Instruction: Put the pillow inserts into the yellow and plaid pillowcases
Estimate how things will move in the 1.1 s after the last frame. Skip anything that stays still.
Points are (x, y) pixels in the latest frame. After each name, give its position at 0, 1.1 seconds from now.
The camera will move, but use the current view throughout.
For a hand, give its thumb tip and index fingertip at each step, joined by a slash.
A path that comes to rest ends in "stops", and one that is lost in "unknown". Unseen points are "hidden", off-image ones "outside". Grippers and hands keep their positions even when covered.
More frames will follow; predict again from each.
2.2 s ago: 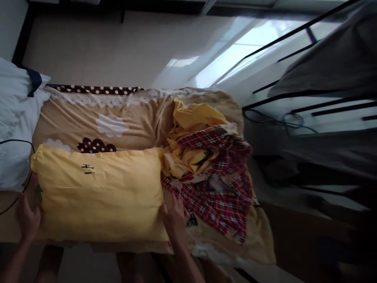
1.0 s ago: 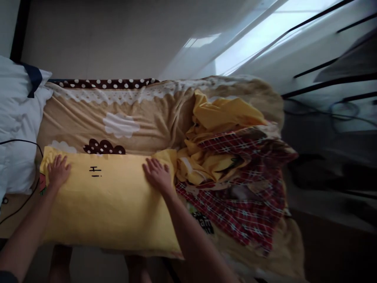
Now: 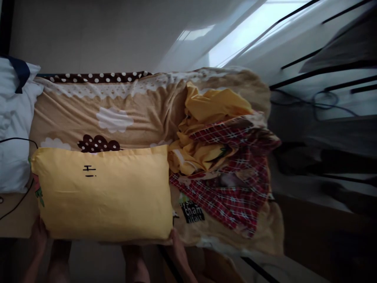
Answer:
left hand: (43, 220)/(40, 208) (98, 209)/(102, 196)

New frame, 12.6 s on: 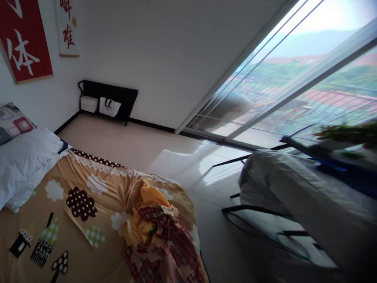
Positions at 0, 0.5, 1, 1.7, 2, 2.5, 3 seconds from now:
red plaid pillowcase: hidden hidden (19, 227) outside outside outside (5, 208)

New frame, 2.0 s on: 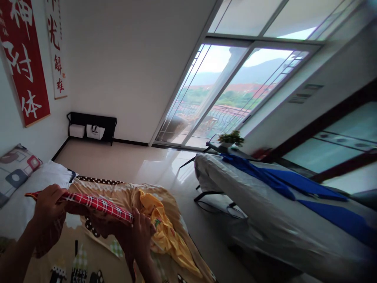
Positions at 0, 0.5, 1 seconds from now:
red plaid pillowcase: (91, 212) (88, 224) (101, 224)
left hand: (67, 194)/(66, 195) (48, 191)/(51, 188) (39, 195)/(42, 188)
right hand: (128, 220)/(132, 209) (143, 230)/(137, 224) (166, 232)/(161, 227)

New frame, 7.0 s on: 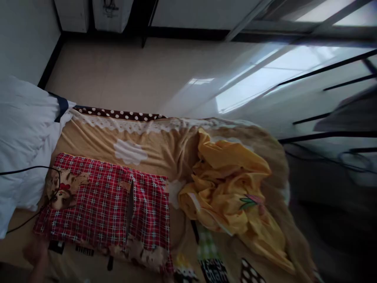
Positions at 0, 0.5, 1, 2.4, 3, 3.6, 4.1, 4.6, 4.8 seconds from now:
red plaid pillowcase: hidden (111, 207) (111, 199) (111, 202) (114, 198) (112, 198) (111, 197) (114, 200) (114, 201)

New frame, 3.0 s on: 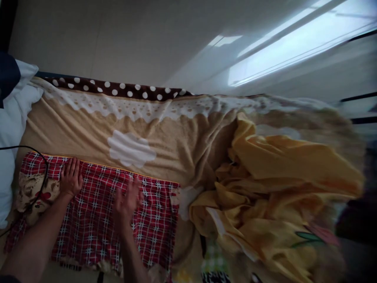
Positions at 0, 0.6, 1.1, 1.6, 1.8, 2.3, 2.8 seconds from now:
red plaid pillowcase: (100, 216) (98, 215) (98, 212) (102, 213) (101, 215) (105, 208) (99, 207)
left hand: (81, 175)/(78, 160) (77, 174)/(76, 160) (49, 185)/(45, 172) (43, 209)/(38, 196) stops
right hand: (121, 191)/(132, 179) (100, 176)/(107, 165) (100, 175)/(107, 164) (101, 176)/(108, 165) (89, 182)/(96, 171) (88, 272)/(84, 255) (130, 245)/(142, 236)

